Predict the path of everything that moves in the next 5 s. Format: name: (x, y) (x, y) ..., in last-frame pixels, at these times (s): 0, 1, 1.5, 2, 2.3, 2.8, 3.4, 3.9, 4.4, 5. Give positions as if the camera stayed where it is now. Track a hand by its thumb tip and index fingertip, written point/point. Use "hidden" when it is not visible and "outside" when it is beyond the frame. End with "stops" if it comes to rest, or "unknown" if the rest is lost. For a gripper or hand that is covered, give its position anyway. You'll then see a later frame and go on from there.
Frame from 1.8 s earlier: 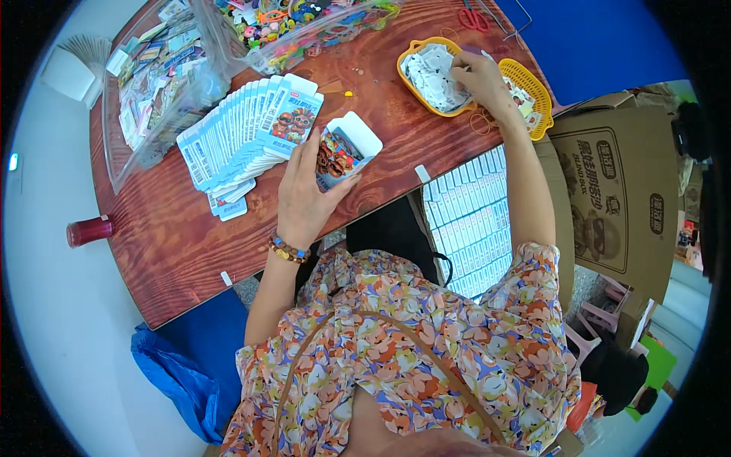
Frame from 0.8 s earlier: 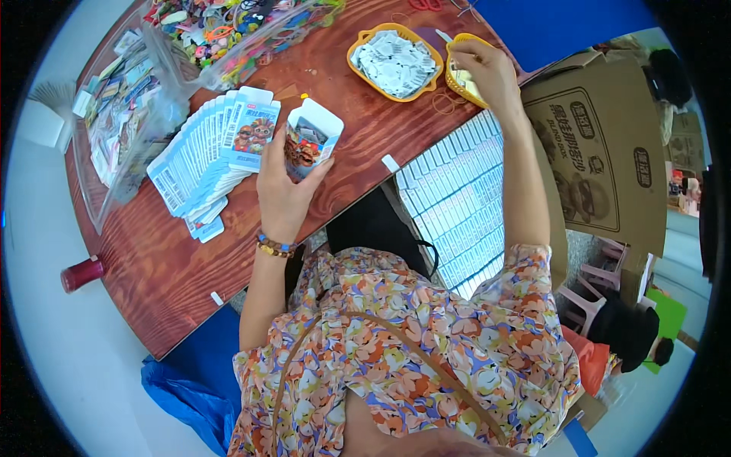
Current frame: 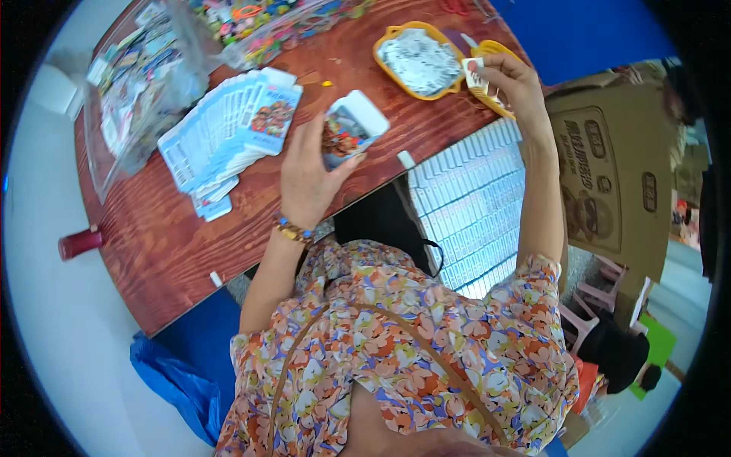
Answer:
small blue cartoon box: (351, 129) (315, 126) (310, 165) (315, 180) (317, 184) (323, 189) (337, 191) (390, 203) (532, 146) hidden
left hand: (357, 159)/(322, 114) (329, 149)/(283, 115) (297, 173)/(278, 137) (305, 180)/(292, 159) (307, 183)/(292, 162) (316, 187)/(286, 156) (327, 186)/(318, 153) (371, 204)/(372, 176) (363, 234)/(360, 199) (366, 234)/(364, 201)
right hand: (480, 67)/(477, 64) (331, 139)/(325, 113) (327, 153)/(318, 141) (320, 147)/(313, 141) (321, 153)/(306, 145) (329, 159)/(313, 154) (351, 176)/(336, 157) (402, 204)/(394, 196) (532, 147)/(540, 150) (512, 125)/(516, 127)

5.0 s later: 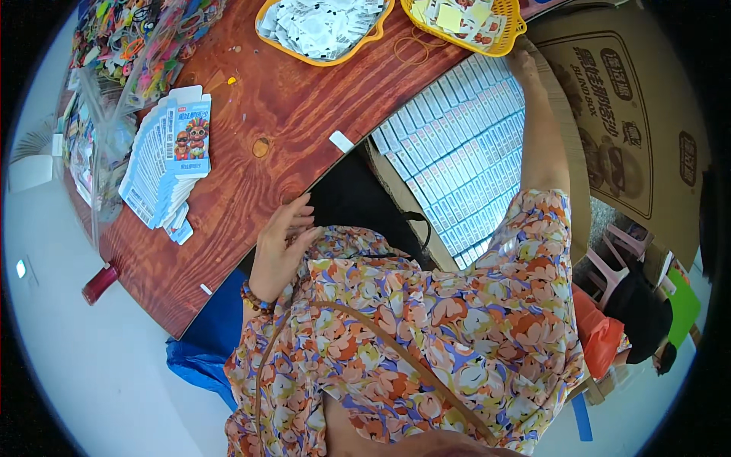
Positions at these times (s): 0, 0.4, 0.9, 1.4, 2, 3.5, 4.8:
small blue cartoon box: (190, 135) (190, 135) (190, 135) (172, 145) (188, 147) (248, 132) (232, 216)
yellow basket of stickers: (463, 16) (463, 16) (463, 16) (456, 4) outside outside outside
left hand: (316, 232)/(308, 196) (287, 216)/(278, 192) (210, 149)/(173, 148) (172, 158)/(162, 165) (176, 153)/(170, 162) (223, 152)/(218, 144) (234, 218)/(208, 195)
right hand: (502, 49)/(509, 52) (510, 57)/(517, 49) (527, 32)/(535, 17) (499, 27)/(502, 14) (512, 1)/outside (343, 17)/outside (242, 180)/(234, 174)

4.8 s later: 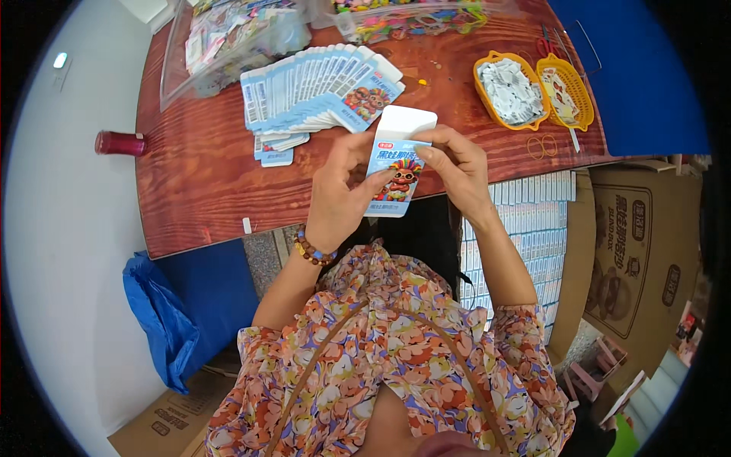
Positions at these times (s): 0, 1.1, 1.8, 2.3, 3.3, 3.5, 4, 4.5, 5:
small blue cartoon box: (397, 169) (324, 207) (311, 212) (345, 213) (220, 158) (247, 153) (272, 142) (323, 122) (332, 127)
clear-wrapped card packet: hidden hidden hidden hidden hidden hidden (241, 56) (312, 109) hidden
left hand: (390, 172)/(377, 140) (310, 209)/(294, 169) (300, 212)/(281, 165) (328, 210)/(317, 170) (249, 159)/(203, 144) (275, 167)/(233, 141) (293, 159)/(249, 135) (341, 150)/(290, 109) (349, 153)/(305, 113)
right hand: (421, 151)/(414, 143) (325, 169)/(312, 162) (327, 192)/(298, 173) (360, 199)/(332, 168) (240, 123)/(243, 117) (258, 12)/(270, 2) (258, 27)/(252, 17) (339, 121)/(321, 110) outside

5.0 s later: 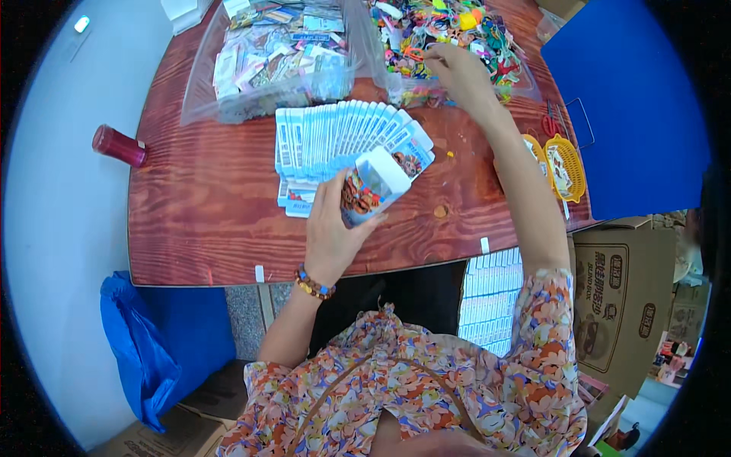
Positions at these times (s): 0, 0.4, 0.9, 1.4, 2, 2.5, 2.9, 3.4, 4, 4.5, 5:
small blue cartoon box: (371, 187) (357, 178) (381, 160) (380, 172) (381, 171) (433, 203) (449, 213) (460, 211) (468, 207) (482, 198) (474, 203)
small orange toy: hidden (413, 39) (390, 137) hidden hidden hidden hidden hidden hidden hidden hidden
small white sachet: hidden hidden hidden hidden hidden hidden hidden (523, 165) (528, 164) (534, 175) (514, 188)
left hand: (383, 216)/(348, 169) (369, 208)/(332, 161) (389, 187)/(356, 142) (385, 202)/(354, 154) (387, 201)/(356, 153) (433, 231)/(412, 177) (448, 242)/(438, 190) (456, 240)/(449, 188) (463, 236)/(454, 184) (472, 224)/(469, 173) (465, 231)/(460, 180)
right hand: (428, 61)/(426, 55) (421, 40)/(419, 39) (407, 126)/(402, 130) (401, 64)/(401, 57) (411, 132)/(406, 125) (526, 156)/(527, 151) (512, 171)/(515, 167) (524, 164)/(521, 162) (533, 163)/(528, 159) (536, 172)/(531, 171) (514, 184)/(516, 183)

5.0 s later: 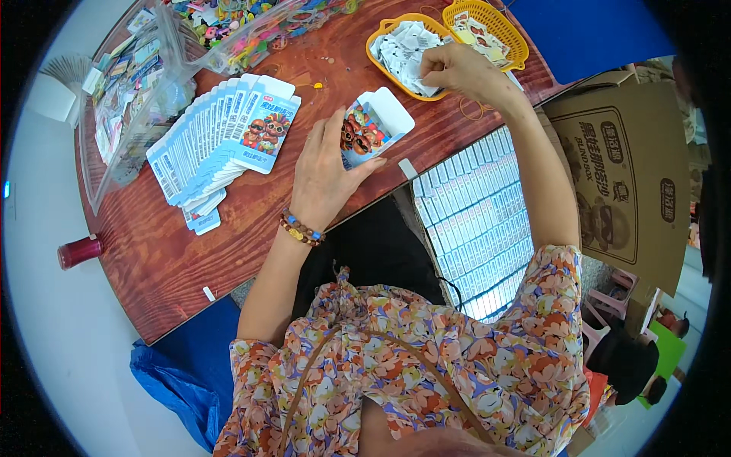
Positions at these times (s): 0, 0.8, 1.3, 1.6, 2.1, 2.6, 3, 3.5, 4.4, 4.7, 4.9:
small blue cartoon box: (372, 127) (377, 122) (374, 115) (382, 121) (360, 127) (347, 129) (319, 140) (293, 152) (307, 214) (307, 220) (309, 220)
small yellow-backed sticker: hidden hidden hidden hidden (474, 36) (391, 78) hidden hidden hidden hidden hidden
left hand: (378, 164)/(341, 110) (379, 157)/(344, 103) (387, 145)/(350, 94) (386, 152)/(353, 104) (367, 158)/(329, 111) (358, 162)/(313, 117) (343, 167)/(285, 130) (309, 174)/(255, 146) (304, 216)/(286, 187) (306, 225)/(282, 192) (306, 224)/(272, 190)
right hand: (426, 79)/(430, 77) (431, 70)/(433, 73) (396, 106)/(385, 105) (463, 33)/(465, 29) (472, 37)/(476, 34) (403, 71)/(390, 60) (340, 118)/(330, 99) (320, 165)/(311, 134) (299, 169)/(296, 168) (309, 189)/(292, 187) (311, 188)/(294, 183)

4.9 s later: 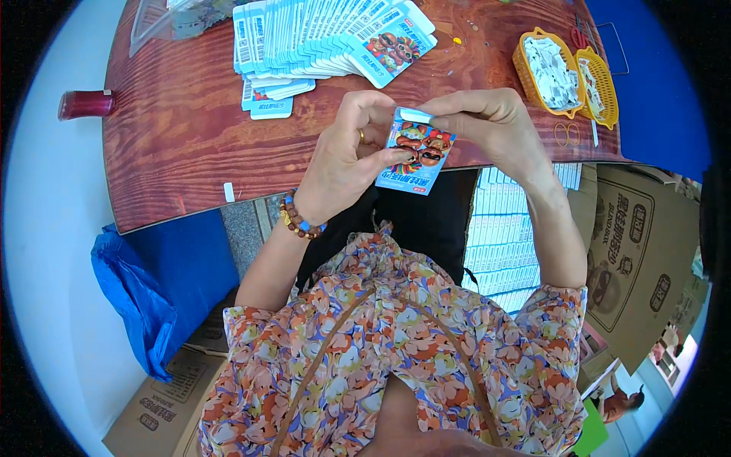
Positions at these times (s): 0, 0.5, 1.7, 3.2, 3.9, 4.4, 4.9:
small blue cartoon box: (416, 153) (419, 153) (558, 214) (576, 188) (573, 178) (569, 168) (566, 163)
left hand: (408, 155)/(390, 105) (410, 154)/(415, 104) (450, 217)/(460, 195) (548, 175)/(557, 169) (557, 175)/(565, 171) (550, 175)/(562, 171) (542, 183)/(557, 171)
right hand: (437, 123)/(420, 110) (443, 135)/(427, 112) (561, 218)/(563, 219) (573, 197)/(580, 194) (571, 185)/(575, 184) (567, 176)/(571, 176) (565, 168)/(566, 165)

